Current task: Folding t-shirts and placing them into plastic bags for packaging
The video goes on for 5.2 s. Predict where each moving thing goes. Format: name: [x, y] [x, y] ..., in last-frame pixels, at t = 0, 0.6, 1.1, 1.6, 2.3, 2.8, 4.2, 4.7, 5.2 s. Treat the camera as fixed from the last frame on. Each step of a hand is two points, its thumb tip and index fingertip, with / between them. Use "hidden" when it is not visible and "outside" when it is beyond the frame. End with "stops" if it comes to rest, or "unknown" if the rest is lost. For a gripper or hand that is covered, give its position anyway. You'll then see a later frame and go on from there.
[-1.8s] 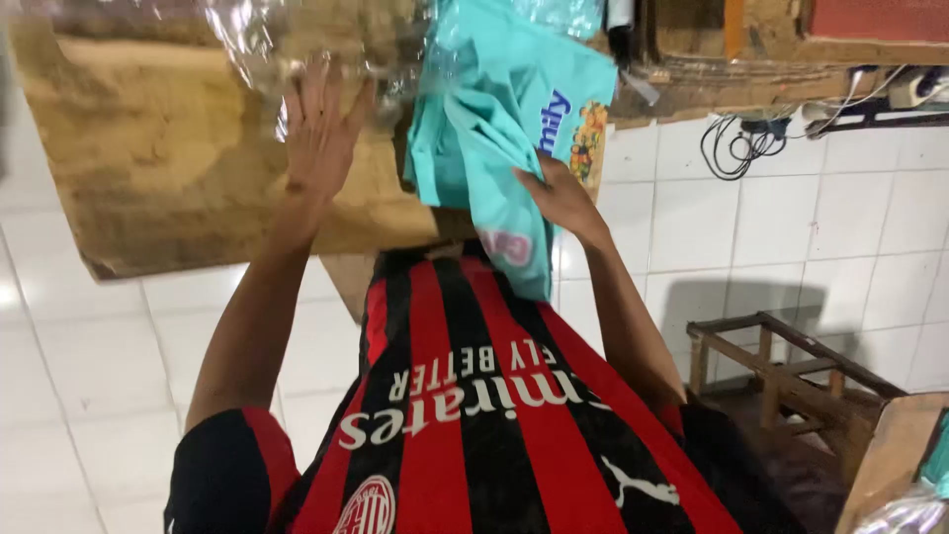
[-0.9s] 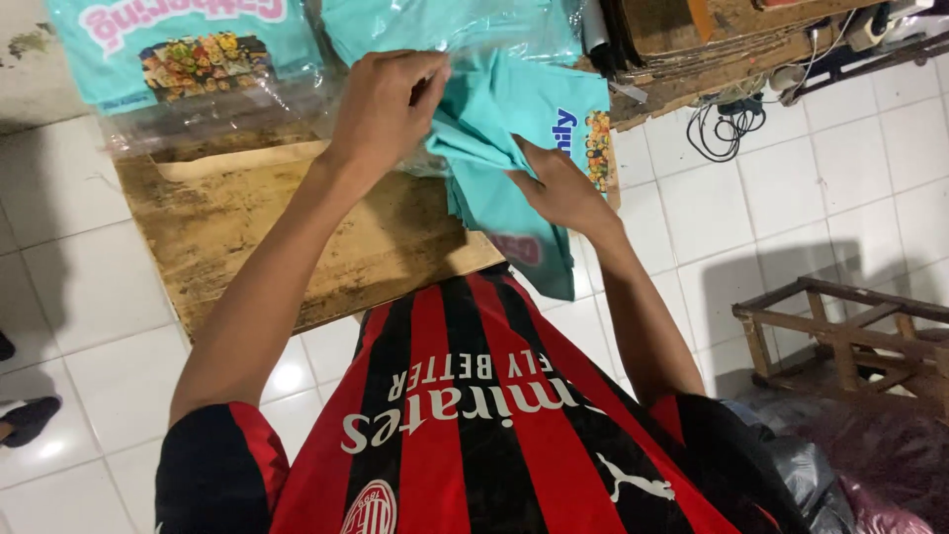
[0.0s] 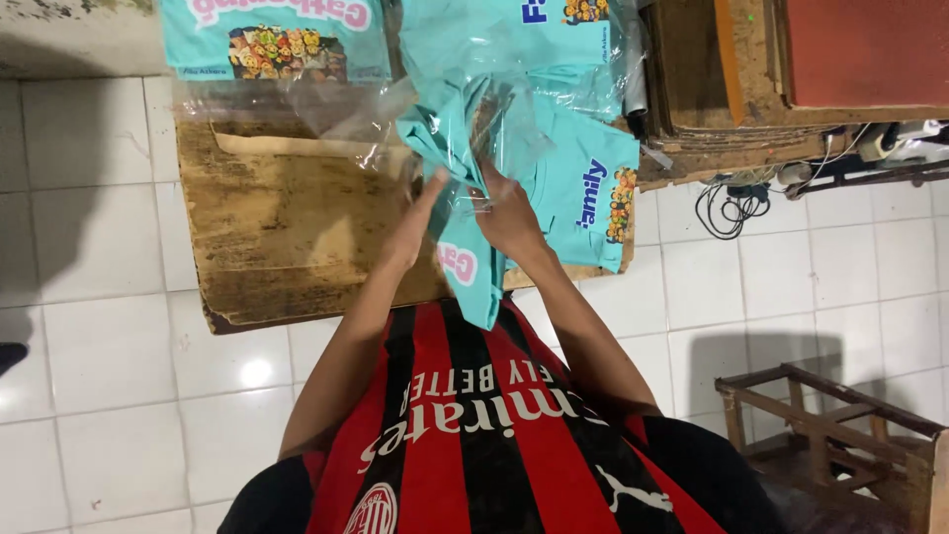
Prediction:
turquoise printed t-shirt: [460, 193] [418, 202] [408, 199] [400, 191] [400, 193] [435, 199] [435, 191] [439, 185] [432, 191]
clear plastic bag: [423, 131] [374, 160] [359, 173] [353, 172] [377, 179] [387, 173] [413, 196] stops
left hand: [444, 167]/[409, 154] [438, 211]/[387, 201] [439, 248]/[389, 236] [471, 227]/[460, 209] [494, 256]/[495, 258] [391, 253]/[398, 249] [414, 245]/[411, 249] [405, 249]/[414, 247] [395, 250]/[405, 252]
right hand: [461, 181]/[473, 146] [431, 219]/[427, 173] [428, 211]/[416, 171] [439, 212]/[427, 188] [441, 220]/[432, 190] [438, 200]/[448, 166] [487, 184]/[481, 165] [460, 215]/[469, 187] [435, 216]/[444, 201]

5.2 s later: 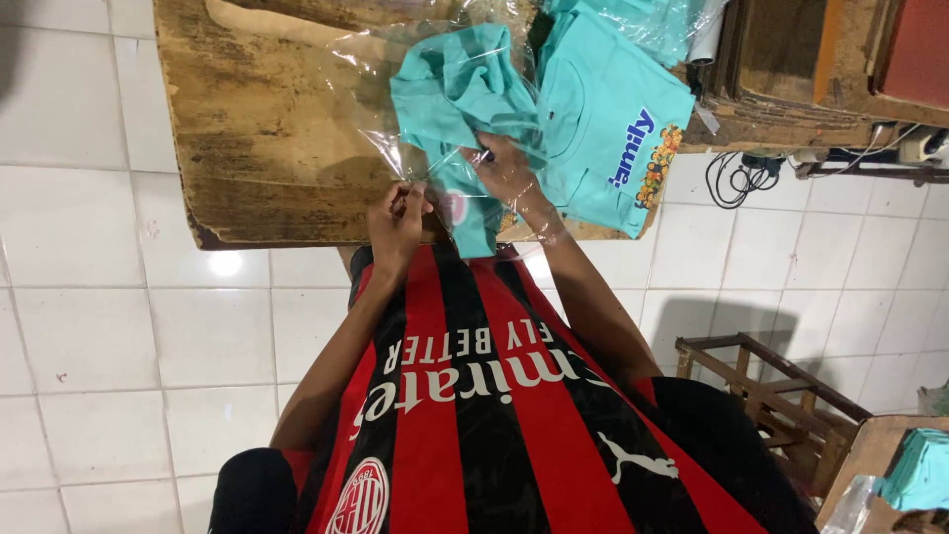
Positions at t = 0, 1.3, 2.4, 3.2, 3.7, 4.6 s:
turquoise printed t-shirt: [463, 122] [442, 127] [430, 145] [434, 141] [444, 140] [446, 142]
clear plastic bag: [445, 126] [438, 136] [428, 152] [431, 146] stops
left hand: [417, 188]/[427, 192] [385, 153]/[388, 148] [360, 158]/[358, 164] [380, 158]/[345, 154] [375, 171]/[357, 159] [347, 177]/[358, 161]
right hand: [461, 152]/[473, 135] [437, 158]/[442, 140] [419, 223]/[411, 202] [459, 188]/[462, 165] [407, 193]/[419, 161] [448, 210]/[438, 193]

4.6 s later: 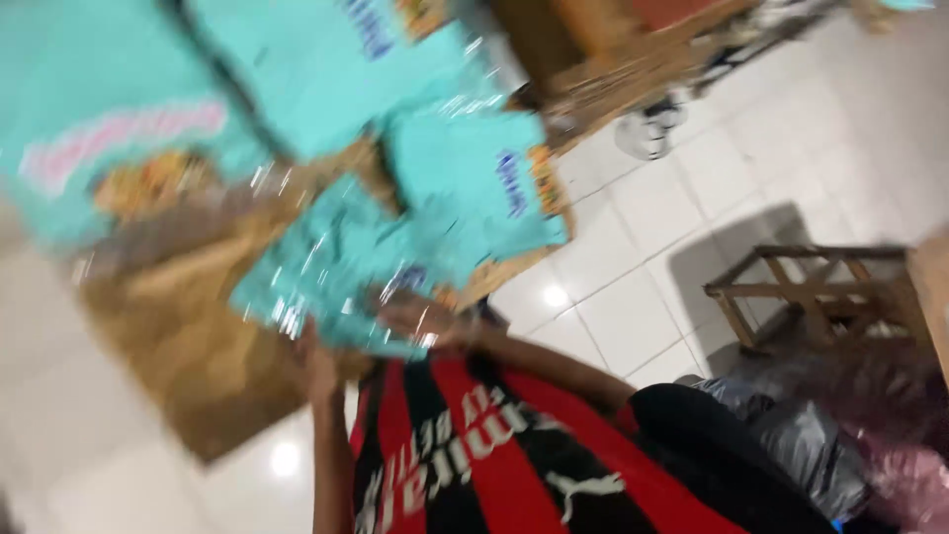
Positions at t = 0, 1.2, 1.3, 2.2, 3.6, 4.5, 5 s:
turquoise printed t-shirt: [348, 271] [347, 258] [349, 261] [331, 263] [312, 257] [310, 275] [312, 271]
clear plastic bag: [348, 274] [347, 263] [351, 265] [331, 265] [312, 257] [314, 278] [311, 275]
left hand: [297, 342]/[300, 324] [431, 312]/[418, 301] [378, 266]/[370, 254] [241, 169]/[245, 183] [241, 294]/[246, 309] [275, 346]/[285, 340] [279, 350]/[263, 348]
right hand: [383, 321]/[367, 313] [347, 261]/[337, 230] [360, 269]/[358, 232] [361, 283]/[354, 243] [335, 301]/[311, 266] [330, 331]/[298, 327] [318, 330]/[281, 318]

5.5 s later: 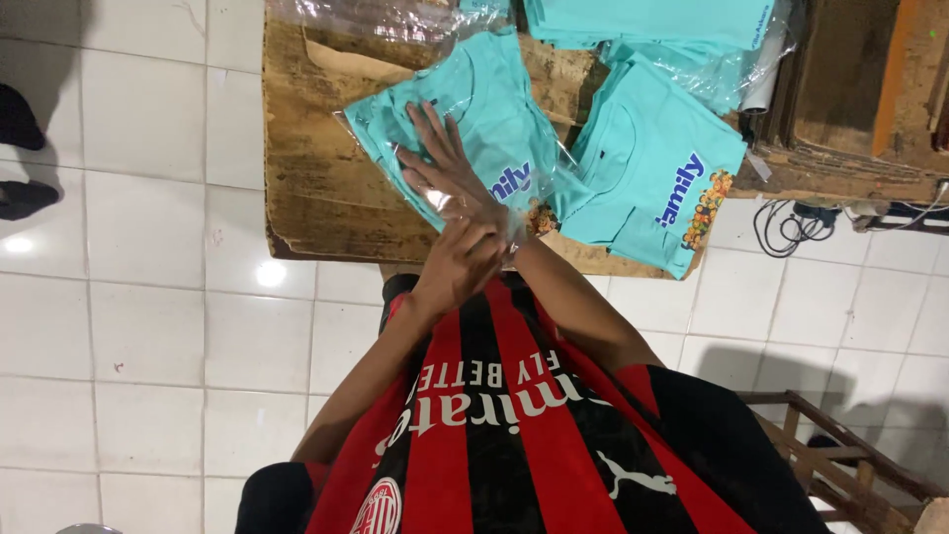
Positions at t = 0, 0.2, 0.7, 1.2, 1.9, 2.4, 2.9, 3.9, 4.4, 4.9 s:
turquoise printed t-shirt: [463, 136] [459, 136] [460, 133] [465, 138] [452, 172] [493, 185] [471, 167] [474, 162] [482, 168] [483, 177]
clear plastic bag: [457, 136] [456, 136] [456, 133] [464, 142] [452, 172] [493, 185] [471, 167] [472, 165] [481, 173] [484, 182]
left hand: [502, 250]/[502, 242] [498, 253]/[501, 245] [486, 256]/[486, 242] [422, 228]/[417, 240] unknown
right hand: [398, 173]/[382, 148] [385, 166]/[367, 137] [382, 145]/[364, 117] [565, 249]/[566, 250] [511, 227]/[517, 205] [553, 228]/[552, 208] [526, 227]/[532, 213] [558, 240]/[562, 236] [548, 240]/[548, 236] [568, 277]/[571, 282]

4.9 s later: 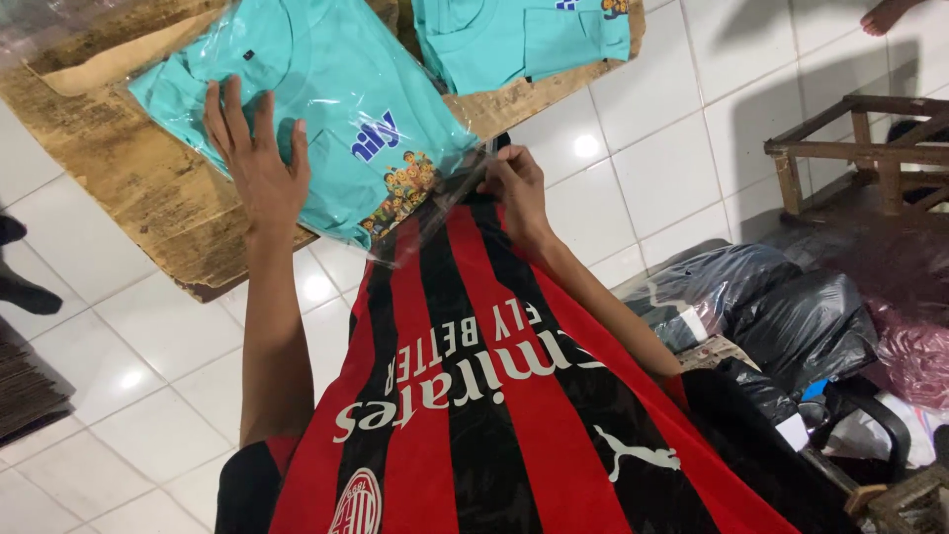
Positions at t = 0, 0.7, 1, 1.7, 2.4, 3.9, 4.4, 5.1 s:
turquoise printed t-shirt: [308, 116] [310, 124] [309, 122] [308, 134] [323, 138] [314, 71] [173, 42] [196, 48]
clear plastic bag: [314, 122] [315, 131] [314, 129] [314, 140] [328, 144] [320, 81] [161, 49] [187, 56]
left hand: [297, 120]/[275, 93] [303, 145]/[279, 115] [298, 149]/[274, 118] [299, 225]/[278, 223] [376, 268]/[317, 235] [252, 173]/[274, 139] [242, 226]/[283, 193] [164, 141]/[159, 123]
right hand: [490, 156]/[497, 160] [489, 143]/[488, 141] [512, 170]/[512, 167] [423, 128]/[437, 125] [463, 201]/[461, 200] outside outside [399, 75]/[416, 81]

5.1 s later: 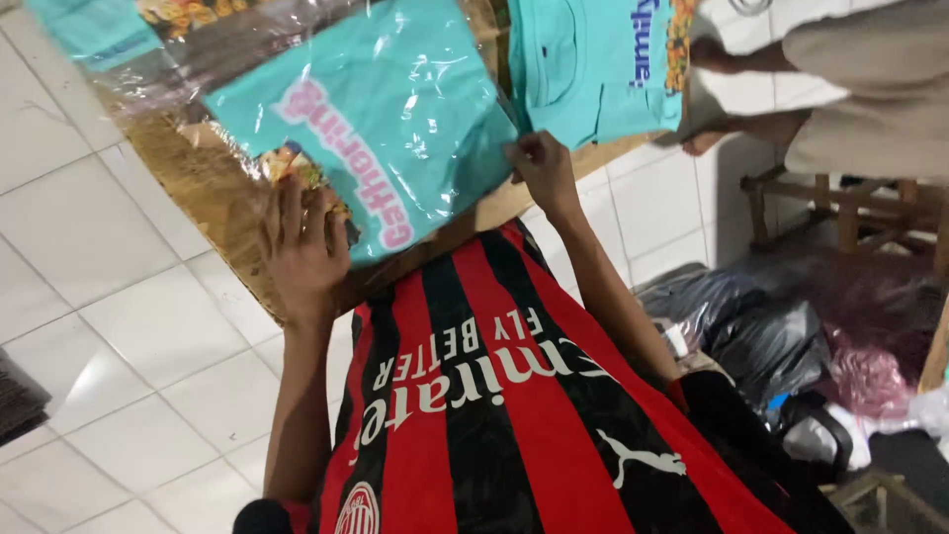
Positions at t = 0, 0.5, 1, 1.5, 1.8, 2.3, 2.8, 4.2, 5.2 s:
turquoise printed t-shirt: [371, 131] [383, 146] [381, 158] [393, 158] [425, 167] [355, 56] outside outside outside
clear plastic bag: [362, 136] [378, 155] [379, 165] [392, 166] [427, 175] [360, 76] outside outside outside
left hand: [336, 212]/[324, 191] [373, 144]/[354, 115] [309, 145]/[265, 107] [322, 201]/[303, 199] [371, 212]/[326, 187] outside/[27, 13] [31, 51]/outside [301, 22]/[295, 21] outside
right hand: [510, 147]/[519, 150] [468, 163]/[483, 127] [476, 148]/[486, 156] [492, 192]/[493, 185] [507, 208]/[521, 158] outside outside [353, 51]/outside outside

